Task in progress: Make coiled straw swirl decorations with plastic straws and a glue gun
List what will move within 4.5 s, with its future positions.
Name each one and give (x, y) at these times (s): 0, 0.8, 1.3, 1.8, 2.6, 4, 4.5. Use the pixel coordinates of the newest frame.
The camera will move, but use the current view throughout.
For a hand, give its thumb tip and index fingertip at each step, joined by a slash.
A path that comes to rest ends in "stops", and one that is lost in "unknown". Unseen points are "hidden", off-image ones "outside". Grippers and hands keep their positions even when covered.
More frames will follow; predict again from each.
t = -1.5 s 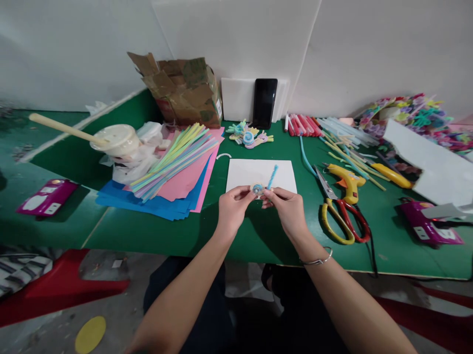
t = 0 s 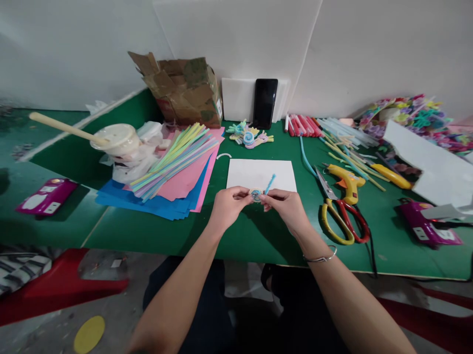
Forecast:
coiled blue and yellow straw swirl: (256, 195) (258, 191) (256, 191) (256, 190) (249, 184) (246, 183) (254, 192)
scissors with red and yellow handles: (336, 206) (336, 206) (336, 206) (336, 206) (333, 202) hidden (315, 218)
left hand: (256, 196)/(255, 197) (258, 191)/(257, 190) (258, 192)/(256, 191) (256, 191)/(255, 191) (247, 187)/(246, 186) (248, 187)/(246, 188) (256, 194)/(253, 196)
right hand: (258, 195)/(262, 202) (262, 190)/(262, 197) (260, 191)/(260, 196) (258, 192)/(258, 198) (330, 214)/(337, 210) unknown

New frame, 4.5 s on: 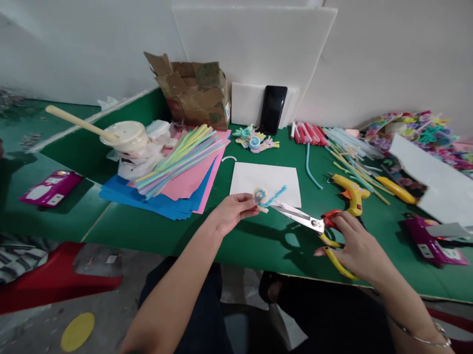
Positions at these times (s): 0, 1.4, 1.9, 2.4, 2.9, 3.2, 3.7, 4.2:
scissors with red and yellow handles: (319, 227) (306, 234) (307, 236) (305, 235) (302, 235) (324, 217) (335, 213) (352, 227)
short blue straw piece: hidden hidden hidden hidden (266, 194) (279, 193) (279, 193) (304, 185)
left hand: (261, 199)/(258, 201) (260, 207)/(262, 207) (262, 210)/(263, 208) (263, 209)/(263, 208) (264, 209)/(262, 208) (264, 206)/(261, 206) (259, 199)/(254, 197) (261, 200)/(256, 198)
right hand: (315, 241)/(323, 226) (305, 243)/(312, 233) (302, 245)/(316, 242) (300, 243)/(317, 245) (297, 244)/(313, 245) (313, 222)/(334, 235) (323, 214)/(338, 226) (309, 187)/(298, 177)

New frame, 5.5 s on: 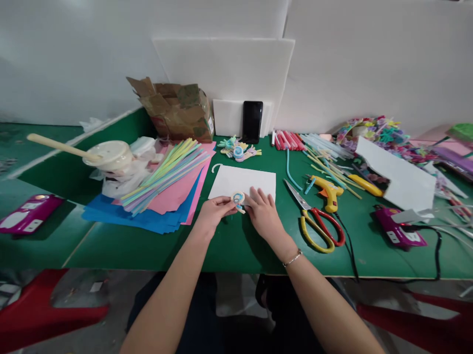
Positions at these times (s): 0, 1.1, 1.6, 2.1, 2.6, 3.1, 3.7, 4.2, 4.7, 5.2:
coiled blue and yellow straw swirl: (239, 199) (233, 194) (240, 198) (245, 200) (241, 198) (245, 200) (243, 199) (245, 200) (248, 205) (245, 205)
white rectangular sheet: (243, 187) (251, 196) stops
left hand: (241, 202)/(236, 201) (235, 197)/(231, 197) (242, 200)/(238, 200) (247, 201)/(244, 202) (243, 199)/(242, 200) (247, 202)/(246, 202) (244, 200)/(244, 201) (247, 202)/(246, 204) (252, 208)/(247, 208) (247, 207)/(245, 206)
right hand: (248, 207)/(242, 194) (268, 197)/(260, 188) (271, 193)/(265, 191) (268, 197)/(269, 188) (245, 206)/(247, 206) (250, 202)/(253, 201) (249, 201)/(249, 203) (250, 200)/(249, 200) (250, 208)/(252, 205) (247, 206)/(250, 206)

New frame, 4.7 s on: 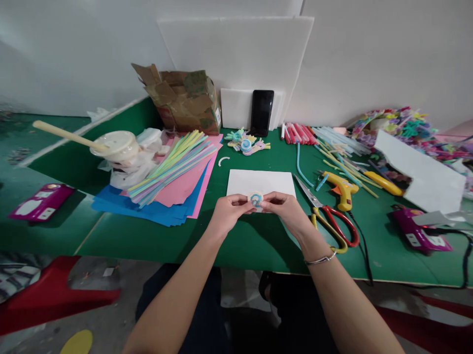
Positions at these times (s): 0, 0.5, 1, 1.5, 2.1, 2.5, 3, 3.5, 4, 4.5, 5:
left hand: (261, 203)/(255, 202) (254, 202)/(253, 201) (254, 197)/(252, 198) (251, 195)/(248, 196) (253, 194)/(250, 196) (253, 195)/(250, 197) (254, 199)/(252, 200) (252, 198)/(251, 198) (249, 197)/(249, 197) (250, 198)/(250, 195) (256, 202)/(255, 201)
right hand: (259, 203)/(261, 200) (255, 200)/(258, 201) (255, 197)/(258, 198) (274, 190)/(269, 190) (252, 201)/(254, 205) (257, 198)/(257, 199) (256, 199)/(256, 198) (256, 198)/(257, 198) (255, 202)/(257, 201) (256, 203)/(257, 202) (256, 205)/(257, 205)

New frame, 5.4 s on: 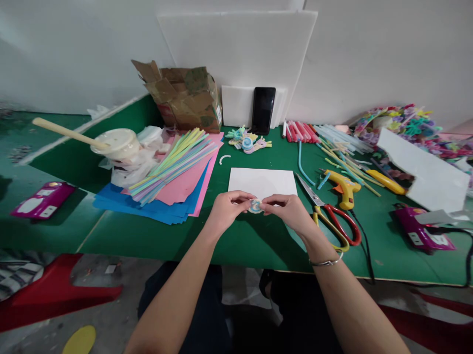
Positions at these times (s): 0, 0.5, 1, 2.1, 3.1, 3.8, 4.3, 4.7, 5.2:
coiled blue and yellow straw swirl: (255, 206) (257, 207) (251, 192) (255, 193) (252, 202) (253, 205) (252, 209) (251, 213) (249, 222)
left hand: (254, 202)/(257, 200) (255, 206)/(257, 203) (248, 192)/(247, 184) (249, 191)/(251, 189) (248, 199)/(254, 200) (251, 201)/(256, 200) (252, 206)/(257, 201) (251, 210)/(259, 206) (252, 218)/(260, 213)
right hand: (258, 206)/(259, 205) (259, 206)/(260, 206) (258, 197)/(260, 192) (262, 193)/(263, 191) (257, 198)/(256, 199) (256, 200)/(257, 200) (256, 206)/(255, 206) (255, 211)/(254, 210) (252, 221)/(252, 219)

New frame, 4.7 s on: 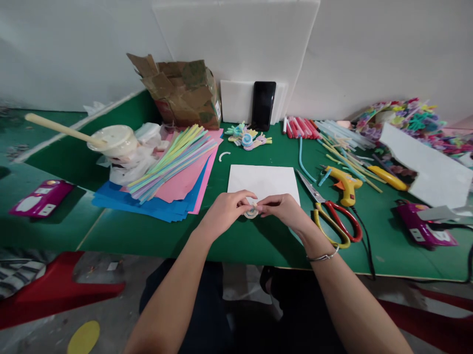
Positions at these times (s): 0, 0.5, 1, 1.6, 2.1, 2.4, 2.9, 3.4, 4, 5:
coiled blue and yellow straw swirl: (251, 210) (249, 220) (254, 197) (255, 190) stops
left hand: (251, 207)/(259, 203) (252, 216)/(260, 210) (247, 190)/(251, 189) (251, 191)/(251, 189) (250, 190)/(251, 185) (251, 190)/(252, 188) (251, 190)/(251, 189) (252, 191)/(252, 191) (252, 193)/(253, 193) (246, 191)/(249, 188)
right hand: (255, 208)/(254, 207) (252, 218)/(252, 216) (260, 197)/(260, 195) (261, 191)/(261, 190) (261, 192)/(261, 191) stops

